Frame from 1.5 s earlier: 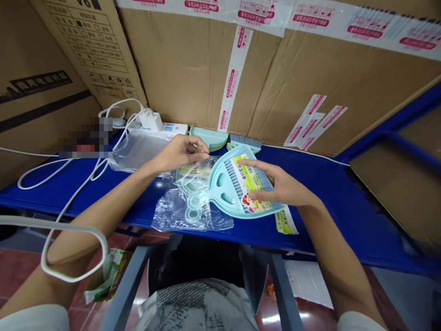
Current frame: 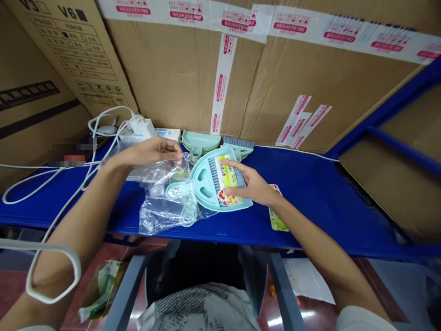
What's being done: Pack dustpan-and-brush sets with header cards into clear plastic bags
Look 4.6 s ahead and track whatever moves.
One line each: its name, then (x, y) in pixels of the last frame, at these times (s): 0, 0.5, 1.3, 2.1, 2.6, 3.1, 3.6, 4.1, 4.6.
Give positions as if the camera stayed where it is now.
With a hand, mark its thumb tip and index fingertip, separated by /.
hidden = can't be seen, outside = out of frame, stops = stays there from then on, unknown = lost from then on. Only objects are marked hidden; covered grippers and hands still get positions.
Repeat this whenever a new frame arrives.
mint dustpan-and-brush set with header card: (216, 182) (217, 181) (237, 153) (229, 160) (228, 155) (226, 162) (218, 159) (221, 171) (216, 161)
clear plastic bag: (169, 195) (182, 193) (206, 142) (217, 154) (221, 156) (221, 162) (228, 162) (233, 178) (228, 165)
left hand: (185, 159)/(180, 161) (201, 160)/(199, 159) (186, 129)/(190, 138) (200, 147)/(204, 145) (196, 146)/(203, 144) (195, 144)/(201, 145) (186, 138)/(192, 141) (192, 141)/(197, 147) (184, 137)/(190, 143)
right hand: (224, 192)/(218, 160) (227, 194)/(220, 158) (242, 162)/(253, 131) (234, 171)/(239, 140) (256, 148)/(266, 132) (250, 156)/(246, 150) (255, 152)/(253, 154) (258, 144)/(252, 156) (244, 159)/(242, 155)

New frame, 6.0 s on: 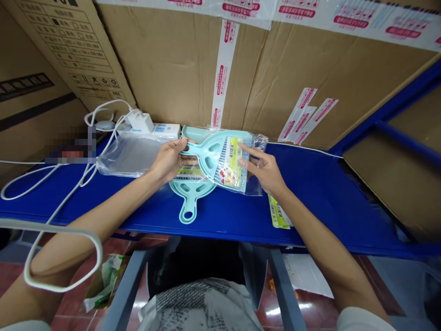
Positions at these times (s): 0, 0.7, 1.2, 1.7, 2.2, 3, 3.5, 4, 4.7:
mint dustpan-and-brush set with header card: (222, 160) (226, 157) (277, 139) (285, 155) (276, 157) (276, 154) (273, 153) (274, 156) (276, 155)
clear plastic bag: (234, 162) (232, 158) (282, 139) (286, 155) (276, 156) (276, 153) (274, 152) (274, 154) (276, 154)
left hand: (190, 138)/(194, 144) (192, 139)/(197, 145) (189, 135)/(196, 141) (198, 141)/(199, 146) (200, 141)/(200, 147) (201, 141)/(200, 148) (200, 141)/(200, 147) (201, 142)/(200, 148) (203, 145)/(202, 151)
right hand: (239, 162)/(237, 145) (242, 156)/(258, 142) (287, 146)/(290, 132) (294, 146)/(290, 141) (276, 145)/(271, 144) (273, 165)/(270, 155) (271, 162)/(268, 151) (287, 156)/(290, 159) (281, 166)/(284, 160)

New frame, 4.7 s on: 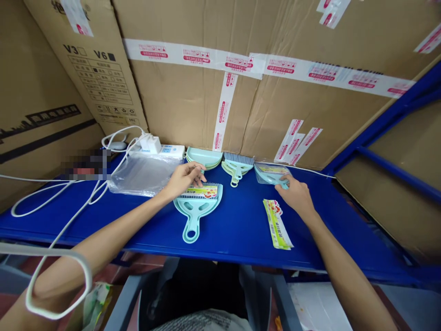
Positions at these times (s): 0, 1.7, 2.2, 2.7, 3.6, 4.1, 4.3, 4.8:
left hand: (207, 166)/(205, 170) (207, 166)/(205, 170) (207, 166)/(205, 171) (203, 163)/(203, 167) (199, 170)/(200, 168) (201, 175)/(202, 172) (201, 171)/(201, 167) (190, 164)/(194, 164)

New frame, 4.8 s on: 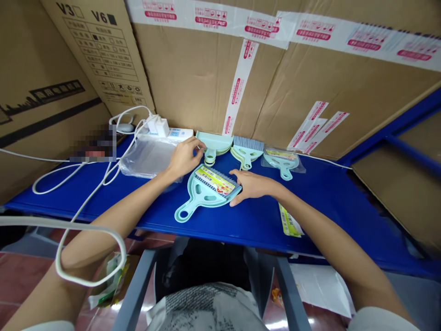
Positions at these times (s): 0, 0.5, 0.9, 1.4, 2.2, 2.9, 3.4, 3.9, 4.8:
mint dustpan-and-brush set with header card: (208, 188) (203, 192) (206, 192) (234, 170) (239, 170) (234, 172) (235, 175) (256, 153) (260, 171)
left hand: (201, 149)/(205, 149) (206, 151)/(209, 151) (206, 145)/(205, 144) (205, 139)/(205, 143) (225, 166)/(226, 165) (220, 163)/(224, 162) (220, 160)/(224, 162) unknown
right hand: (230, 208)/(228, 173) (229, 184)/(230, 189) (233, 186)/(234, 189) (260, 173)/(256, 176) (254, 165)/(257, 149) (248, 176)/(241, 158) (248, 184)/(244, 153) (264, 164)/(270, 137) (274, 182)/(263, 147)

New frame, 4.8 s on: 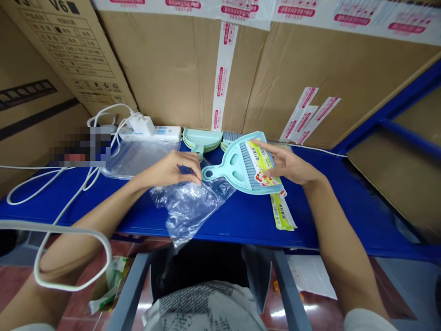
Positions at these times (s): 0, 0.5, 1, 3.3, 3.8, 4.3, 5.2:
mint dustpan-and-brush set with header card: (248, 165) (225, 203) (225, 158) (224, 157) (226, 157) (235, 150) (230, 153)
clear plastic bag: (189, 204) (192, 212) (182, 178) (200, 157) (204, 155) (208, 146) (212, 146)
left hand: (207, 185)/(203, 185) (216, 201)/(214, 192) (167, 138)/(159, 148) unknown
right hand: (263, 175)/(251, 140) (243, 204)/(220, 173) (236, 173)/(242, 138) (240, 171)/(244, 136) (240, 171)/(246, 134) (246, 164)/(257, 127) (237, 171)/(252, 129)

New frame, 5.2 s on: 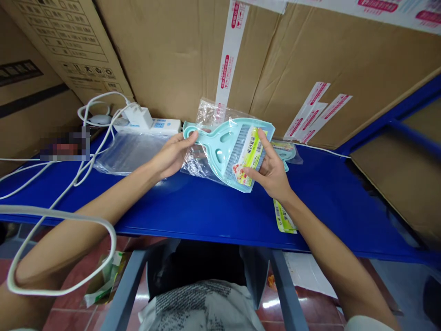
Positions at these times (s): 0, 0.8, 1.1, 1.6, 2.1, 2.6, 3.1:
clear plastic bag: (215, 143) (220, 155) (221, 157) (227, 152) (239, 154) (238, 157) (238, 160)
left hand: (203, 133)/(204, 138) (200, 139)/(207, 143) (201, 140)/(208, 142) (198, 139)/(205, 143) (196, 135)/(204, 142) stops
right hand: (243, 170)/(259, 125) (239, 173)/(251, 133) (234, 176)/(252, 133) (265, 144)/(262, 132) (265, 144)/(261, 144) (259, 150)/(268, 148) (252, 155)/(258, 149)

